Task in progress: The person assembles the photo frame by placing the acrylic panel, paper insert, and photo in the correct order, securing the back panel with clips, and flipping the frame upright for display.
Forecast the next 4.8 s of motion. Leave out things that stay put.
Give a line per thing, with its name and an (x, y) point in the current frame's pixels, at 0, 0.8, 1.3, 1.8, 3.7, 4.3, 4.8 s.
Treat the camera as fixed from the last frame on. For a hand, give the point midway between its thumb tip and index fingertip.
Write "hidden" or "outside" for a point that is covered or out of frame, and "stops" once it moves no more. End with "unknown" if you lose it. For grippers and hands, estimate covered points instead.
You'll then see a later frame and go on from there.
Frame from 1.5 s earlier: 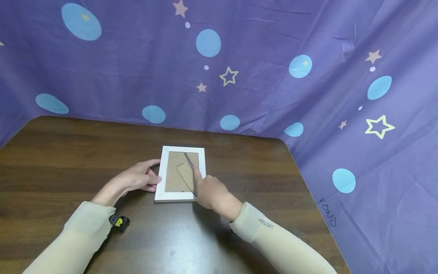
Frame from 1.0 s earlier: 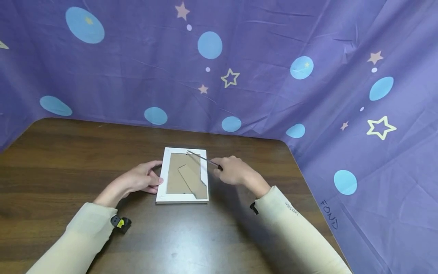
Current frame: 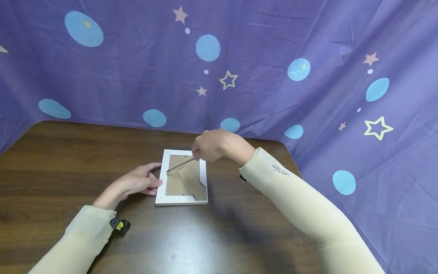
screwdriver with black and yellow handle: (198, 157) (185, 153) (180, 149) (181, 149) (180, 150) (189, 153) (196, 154)
right hand: (192, 159) (184, 154) (177, 149) (179, 149) (178, 152) (186, 155) (192, 155)

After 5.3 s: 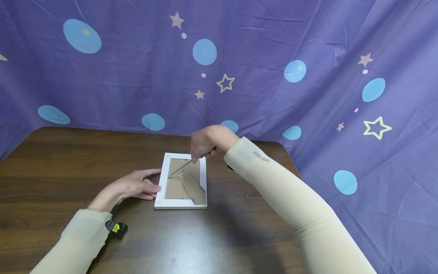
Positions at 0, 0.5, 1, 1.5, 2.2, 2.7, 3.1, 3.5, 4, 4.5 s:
screwdriver with black and yellow handle: (197, 158) (202, 159) (206, 162) (208, 166) (208, 169) (208, 172) (208, 174) (208, 174) (208, 176) (209, 169)
right hand: (190, 162) (192, 164) (197, 166) (200, 170) (201, 173) (201, 177) (202, 179) (202, 179) (201, 180) (204, 172)

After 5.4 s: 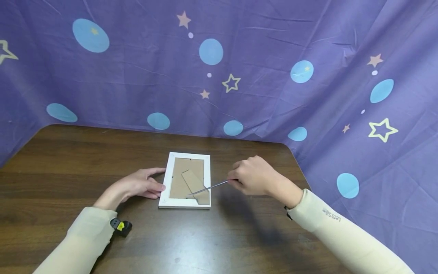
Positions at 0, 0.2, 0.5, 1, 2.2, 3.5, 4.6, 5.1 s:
screwdriver with black and yellow handle: (229, 181) (229, 182) (229, 183) (226, 183) (211, 175) (216, 174) (220, 186) (221, 187)
right hand: (228, 182) (228, 183) (228, 184) (227, 183) (208, 175) (211, 174) (219, 189) (220, 192)

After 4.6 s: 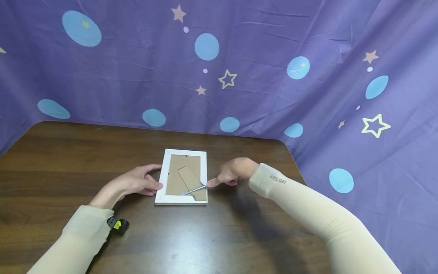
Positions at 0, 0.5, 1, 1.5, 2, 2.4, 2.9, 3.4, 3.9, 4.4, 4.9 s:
screwdriver with black and yellow handle: (216, 183) (217, 184) (218, 179) (236, 163) (238, 173) (238, 174) (237, 172) (235, 168) (233, 164) (230, 162) (230, 161)
right hand: (216, 185) (217, 189) (218, 182) (229, 169) (231, 176) (231, 178) (229, 176) (227, 171) (225, 165) (223, 163) (221, 164)

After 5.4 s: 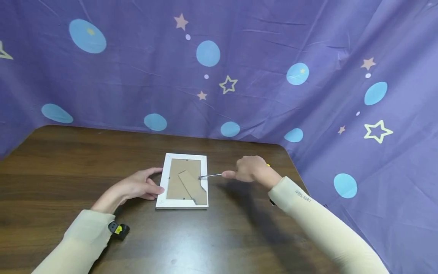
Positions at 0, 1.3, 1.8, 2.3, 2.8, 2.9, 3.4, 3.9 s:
screwdriver with black and yellow handle: (234, 173) (256, 168) (262, 164) stops
right hand: (227, 175) (253, 171) (258, 166) (257, 166) (256, 166) (256, 166) (255, 166) (233, 158)

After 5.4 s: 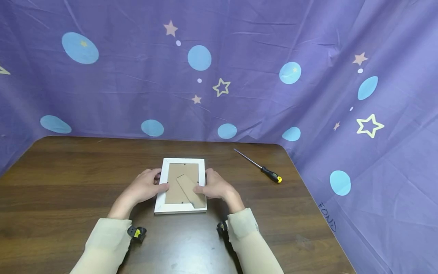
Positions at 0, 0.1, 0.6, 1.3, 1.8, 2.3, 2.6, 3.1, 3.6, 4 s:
white photo frame: (182, 184) (182, 184) (181, 183) (182, 177) (182, 175) (182, 173) (181, 172) (180, 171) (179, 168) (183, 168)
left hand: (160, 178) (160, 178) (161, 178) (160, 173) (162, 174) (162, 171) (162, 168) (164, 164) (167, 164) (179, 172)
right hand: (194, 184) (194, 184) (193, 182) (192, 180) (192, 179) (195, 172) (201, 161) (206, 154) stops

